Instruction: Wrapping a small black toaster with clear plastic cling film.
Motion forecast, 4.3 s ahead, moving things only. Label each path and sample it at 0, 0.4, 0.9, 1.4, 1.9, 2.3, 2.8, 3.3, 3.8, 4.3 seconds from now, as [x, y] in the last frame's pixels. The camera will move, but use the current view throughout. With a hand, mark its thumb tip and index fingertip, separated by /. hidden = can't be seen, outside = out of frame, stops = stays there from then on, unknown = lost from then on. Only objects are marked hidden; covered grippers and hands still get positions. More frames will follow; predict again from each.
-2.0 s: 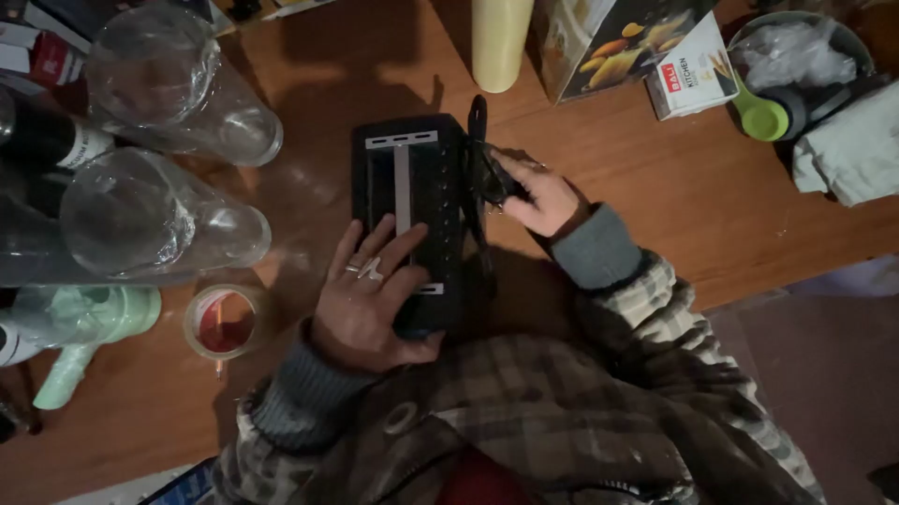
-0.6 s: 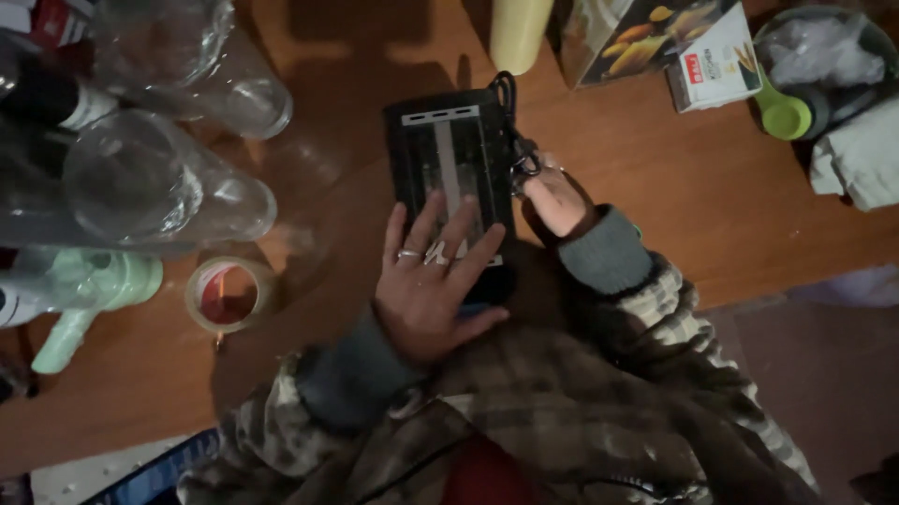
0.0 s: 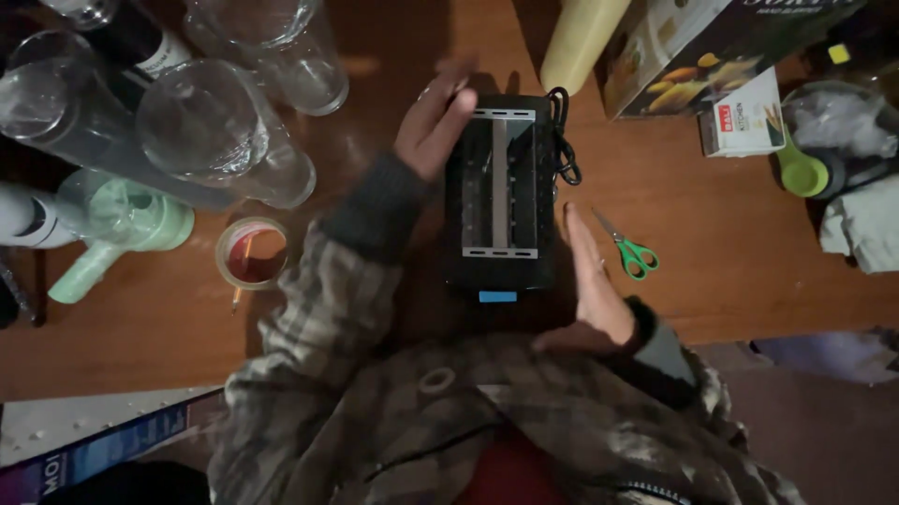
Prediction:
small black toaster: [500, 196] [495, 181] [524, 176] [515, 167] [525, 158] [526, 171] [523, 157] [538, 134] [519, 127] [514, 117]
left hand: [470, 101]/[470, 58] [426, 102]/[447, 77] [492, 238]/[432, 131] [487, 233]/[437, 111] [481, 221]/[430, 117] [510, 227]/[488, 138] [571, 254]/[603, 185] [484, 195]/[465, 121] [463, 143]/[457, 106] [441, 222]/[406, 167]
right hand: [530, 347]/[571, 212] [550, 269]/[557, 224] [595, 198]/[630, 126] [523, 206]/[557, 108] [492, 232]/[449, 184] [544, 248]/[600, 146] [553, 247]/[601, 140] [570, 196]/[642, 113] [569, 184]/[617, 98] [601, 236]/[599, 203]

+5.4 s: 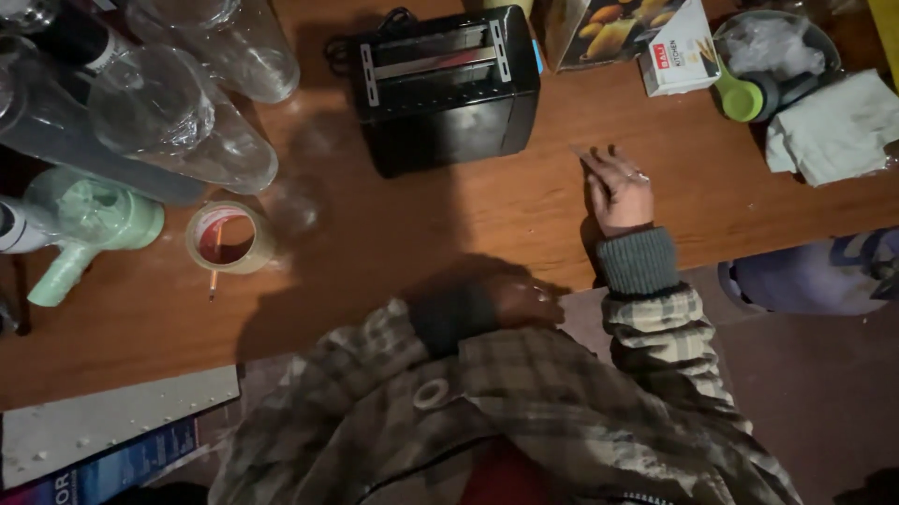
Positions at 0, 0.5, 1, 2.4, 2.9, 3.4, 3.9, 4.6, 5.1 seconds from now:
roll of cling film: [508, 6] [508, 6] [508, 6] [508, 6] [508, 6] [508, 6] [508, 6] [508, 6] outside
Sokany hand blender box: [611, 28] [611, 28] [611, 28] outside outside outside outside stops
left hand: [550, 312]/[565, 294] [430, 263]/[435, 252] [426, 250]/[427, 243] [415, 247]/[414, 236] [412, 247]/[412, 237] [416, 248]/[414, 237] [420, 245]/[420, 234] stops
right hand: [590, 177]/[583, 162] [540, 239]/[537, 235] [543, 236]/[547, 231] outside outside outside [693, 72]/[797, 24] [632, 27]/outside outside

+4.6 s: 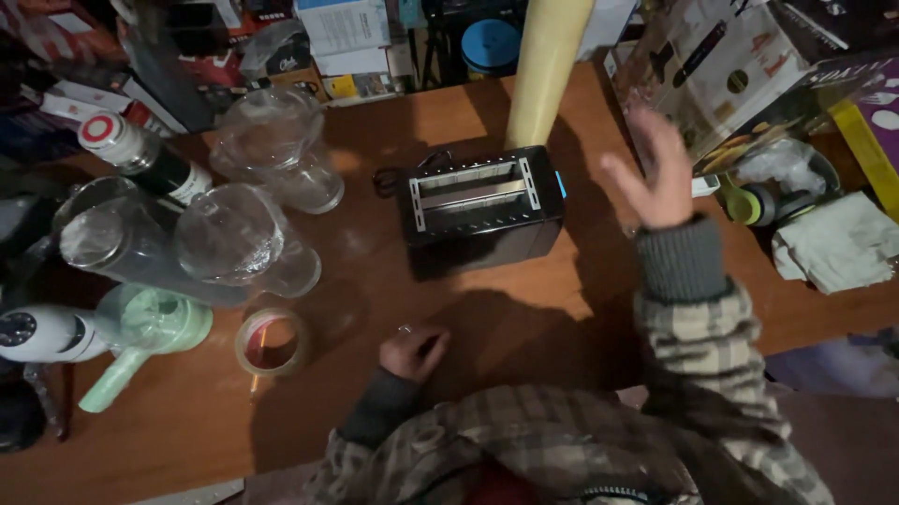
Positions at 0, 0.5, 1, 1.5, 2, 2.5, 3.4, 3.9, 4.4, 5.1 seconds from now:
roll of cling film: [549, 62] [561, 32] [749, 232] [699, 330] [651, 319] [575, 328] [507, 343] stops
left hand: [447, 338]/[445, 330] [443, 339]/[442, 332] [442, 343]/[437, 328] [462, 366]/[418, 300] [429, 276]/[373, 243] [444, 332]/[412, 302] [388, 360]/[383, 330] [395, 353]/[393, 336] [398, 345]/[393, 336] [401, 354]/[409, 337]
right hand: [601, 160]/[629, 116] [543, 56]/outside [745, 259]/[850, 247] [730, 370]/[758, 326] [642, 359]/[649, 325] [609, 361]/[608, 347] [627, 343]/[646, 301] [625, 348]/[640, 303] [623, 346]/[640, 303] [587, 351]/[594, 312]

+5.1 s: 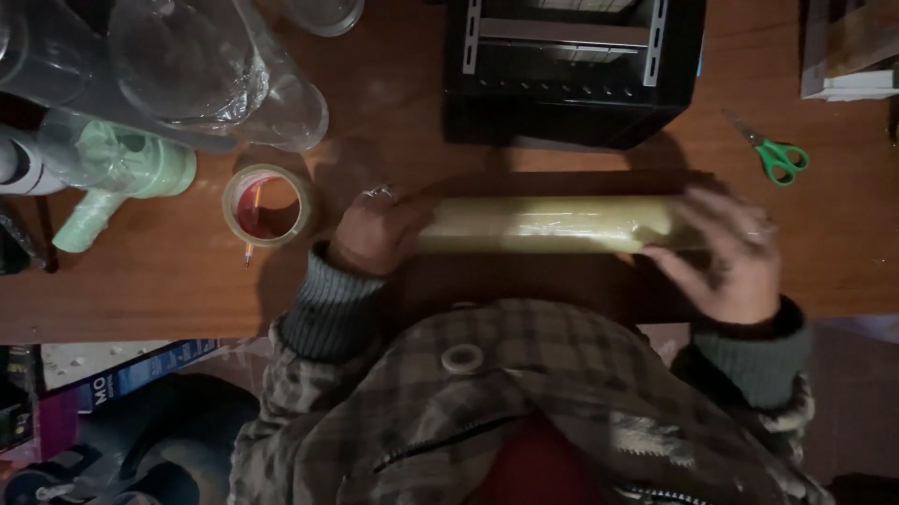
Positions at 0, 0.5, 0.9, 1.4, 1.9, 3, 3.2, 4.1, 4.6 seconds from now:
left hand: [423, 220]/[435, 201] [432, 208]/[429, 204] [438, 211]/[424, 209] [458, 222]/[451, 218] [456, 218]/[450, 213] [439, 208]/[434, 206] [444, 208]/[439, 206] [476, 206]/[475, 203] [489, 211]/[483, 198]
right hand: [649, 254]/[677, 208] [523, 236]/[526, 214] [479, 223]/[483, 216] [482, 209]/[484, 215] [612, 243]/[620, 194] [590, 222]/[586, 215] [589, 218]/[587, 211] [584, 216]/[602, 212] [586, 213]/[608, 214]

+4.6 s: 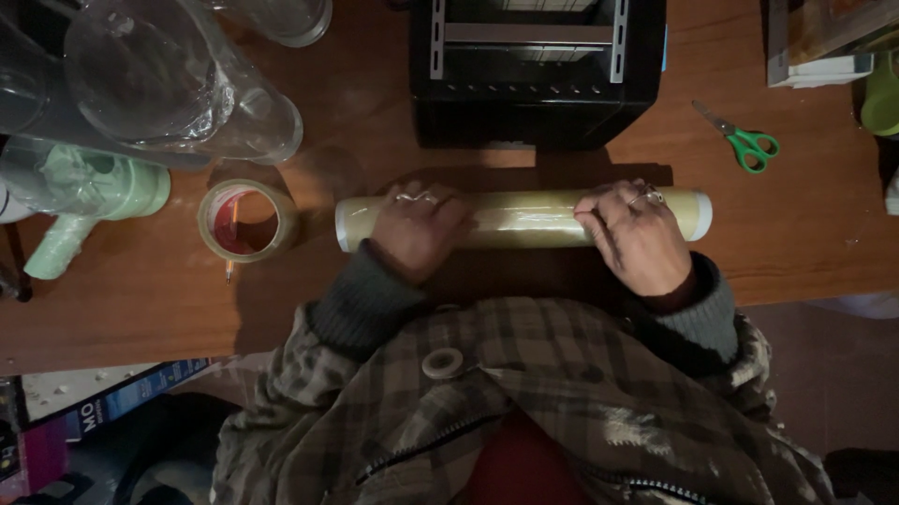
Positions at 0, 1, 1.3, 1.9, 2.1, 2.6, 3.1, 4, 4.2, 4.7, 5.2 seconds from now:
left hand: [476, 217]/[469, 204] [545, 200]/[535, 198] [540, 202]/[535, 195] [524, 218]/[521, 202] [497, 222]/[499, 209] [375, 236]/[360, 202] [379, 225]/[381, 215] [371, 226]/[376, 218] [370, 224]/[374, 217] [364, 223]/[365, 214] [363, 224]/[361, 217]
right hand: [572, 215]/[594, 215] [563, 201]/[577, 182] [602, 199]/[609, 198] [669, 210]/[670, 200] [670, 213]/[673, 203] [673, 215]/[680, 210] [670, 216]/[678, 211] [672, 217]/[683, 211] [674, 217]/[684, 211] [682, 215]/[690, 209] [688, 213]/[696, 208]

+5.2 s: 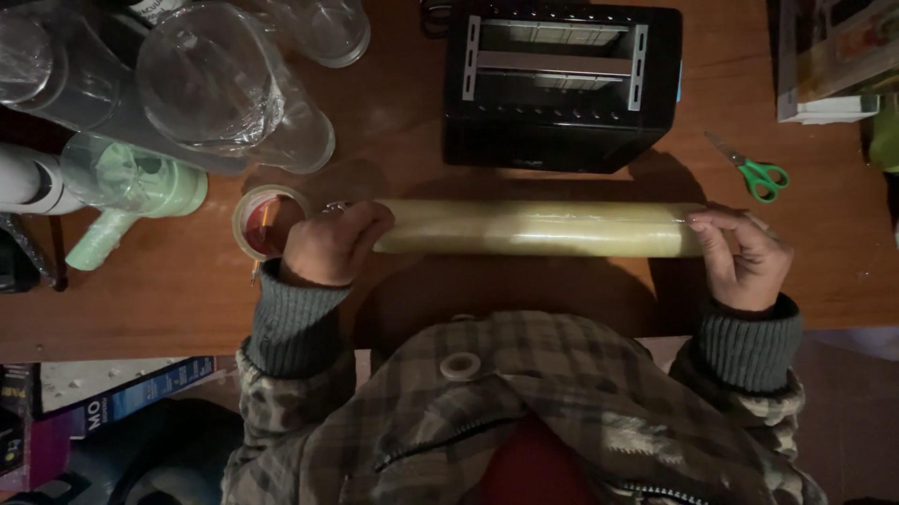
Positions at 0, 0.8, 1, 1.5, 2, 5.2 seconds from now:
roll of cling film: [535, 229] [543, 215] [546, 208] [562, 201] [573, 200] [570, 205]
left hand: [380, 224]/[378, 218] [380, 205]/[380, 196] [378, 198]/[375, 190] [374, 187]/[371, 178] [356, 172]/[351, 158] outside
right hand: [691, 222]/[699, 217] [705, 208]/[712, 201] [716, 206]/[722, 200] [744, 199]/[753, 194] [788, 190]/[799, 182] unknown

